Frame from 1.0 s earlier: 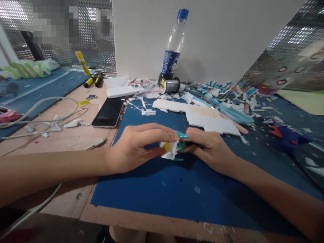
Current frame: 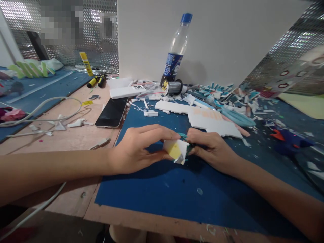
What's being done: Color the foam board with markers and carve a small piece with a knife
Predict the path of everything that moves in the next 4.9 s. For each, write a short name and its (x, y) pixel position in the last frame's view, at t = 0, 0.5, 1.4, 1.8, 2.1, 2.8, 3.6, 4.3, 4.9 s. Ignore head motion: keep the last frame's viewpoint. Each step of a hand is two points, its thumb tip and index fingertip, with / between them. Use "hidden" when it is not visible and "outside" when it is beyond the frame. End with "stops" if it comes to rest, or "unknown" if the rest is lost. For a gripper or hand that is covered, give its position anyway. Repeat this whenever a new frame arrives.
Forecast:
small yellow and white foam piece: (176, 151) (176, 153) (175, 156) (176, 154) (176, 150) (176, 152) (176, 147) (177, 162) (177, 162)
green utility knife: (189, 148) (189, 150) (187, 152) (190, 151) (188, 148) (188, 153) (189, 149) (189, 154) (189, 156)
left hand: (173, 154)/(177, 141) (172, 154)/(177, 146) (171, 154)/(172, 152) (172, 156)/(178, 147) (173, 157)/(175, 141) (170, 156)/(179, 143) (172, 160)/(181, 140) (174, 168)/(179, 155) (173, 164)/(181, 156)
right hand: (189, 150)/(190, 151) (185, 148)/(185, 151) (187, 151)/(184, 152) (185, 149)/(184, 151) (190, 150)/(184, 149) (197, 156)/(186, 154) (193, 155)/(198, 156) (192, 151)/(190, 157) (190, 155)/(189, 160)

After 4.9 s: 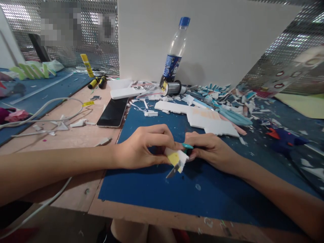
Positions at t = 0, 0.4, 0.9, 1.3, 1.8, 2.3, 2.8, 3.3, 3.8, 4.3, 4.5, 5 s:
small yellow and white foam piece: (177, 159) (177, 160) (177, 154) (176, 156) (179, 157) (177, 155) (178, 154) (178, 157) (178, 144) (178, 143) (178, 142) (174, 140)
green utility knife: (188, 153) (188, 154) (190, 148) (188, 150) (189, 149) (189, 148) (190, 146) (189, 148) (190, 143) (190, 143) (189, 142) (186, 141)
left hand: (173, 161)/(180, 153) (174, 161)/(181, 154) (173, 155)/(181, 145) (172, 150)/(178, 150) (173, 151)/(181, 149) (171, 149)/(180, 147) (171, 150)/(181, 145) (172, 151)/(181, 151) (178, 163)/(181, 131) (176, 160)/(180, 132) (176, 156)/(183, 131) (174, 153)/(179, 131)
right hand: (188, 152)/(187, 158) (186, 153)/(189, 159) (190, 147)/(188, 153) (187, 150)/(186, 153) (186, 150)/(183, 152) (185, 146)/(184, 151) (185, 146)/(186, 151) (185, 149)/(185, 153) (186, 142)/(186, 145) (188, 141)/(187, 144) (188, 143)/(185, 144) (186, 142)/(185, 143)

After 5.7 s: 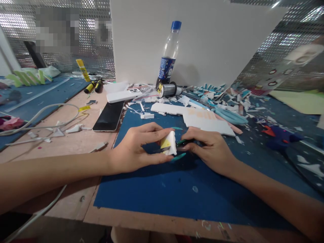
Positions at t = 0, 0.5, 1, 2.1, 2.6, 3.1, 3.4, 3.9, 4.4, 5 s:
small yellow and white foam piece: (168, 143) (168, 143) (167, 142) (162, 134) stops
green utility knife: (180, 143) (180, 143) (184, 131) (194, 128) (182, 141) stops
left hand: (170, 155)/(177, 132) (169, 154)/(172, 134) (171, 156)/(173, 132) (163, 143)/(168, 124) (163, 143)/(171, 121) (163, 145)/(171, 126) (163, 146)/(171, 126) (164, 146)/(171, 127) (164, 145)/(172, 126) (164, 147)/(169, 127)
right hand: (181, 142)/(181, 145) (184, 143)/(182, 146) (187, 132)/(186, 140) (183, 131)/(189, 135) (188, 143)/(183, 143) (185, 140)/(182, 141) stops

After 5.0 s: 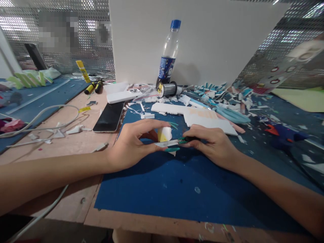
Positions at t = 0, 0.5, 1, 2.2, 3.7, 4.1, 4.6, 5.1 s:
small yellow and white foam piece: (164, 135) (164, 139) (165, 140) (166, 138) (164, 138) (164, 142) (165, 145) (168, 140)
left hand: (165, 148)/(169, 127) (167, 148)/(173, 131) (167, 150)/(174, 133) (164, 147)/(169, 128) (163, 147)/(170, 127) (168, 149)/(172, 131) stops
right hand: (185, 140)/(182, 140) (183, 142)/(181, 143) (182, 142)/(180, 143) (182, 141)/(181, 143) (185, 140)/(182, 142) (184, 141)/(182, 144) (182, 144)/(180, 146) (188, 141)/(184, 143)

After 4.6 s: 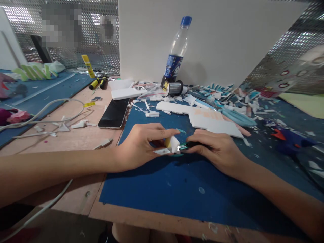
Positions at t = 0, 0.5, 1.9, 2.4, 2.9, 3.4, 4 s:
small yellow and white foam piece: (172, 144) (174, 139) (175, 142) (176, 149) (177, 141) stops
green utility knife: (184, 146) (187, 143) (188, 142) (188, 147) (190, 141) stops
left hand: (173, 151)/(180, 133) (173, 149)/(179, 131) (176, 153)/(181, 133) (176, 155)/(185, 139) (177, 153)/(177, 135) (175, 143)/(175, 136) (178, 145)/(176, 138)
right hand: (189, 144)/(186, 146) (195, 141)/(190, 143) (195, 144)/(190, 144) (190, 147)/(185, 146) (189, 141)/(188, 142) (191, 141)/(188, 142) (192, 142)/(189, 143)

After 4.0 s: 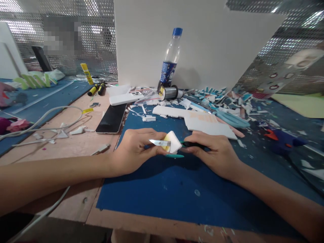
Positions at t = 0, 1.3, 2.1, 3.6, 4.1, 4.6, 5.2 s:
small yellow and white foam piece: (171, 143) (171, 147) (171, 151) (169, 147) (167, 146) stops
green utility knife: (185, 144) (186, 147) (185, 147) (194, 118) (184, 130) stops
left hand: (171, 149)/(169, 141) (171, 151)/(169, 146) (170, 153)/(171, 146) (173, 151)/(171, 137) (173, 151)/(170, 136) stops
right hand: (185, 145)/(183, 146) (184, 148)/(181, 149) (189, 150)/(184, 149) (194, 123)/(188, 135) (180, 147)/(170, 144) (179, 147)/(171, 144) (177, 149)/(172, 146)

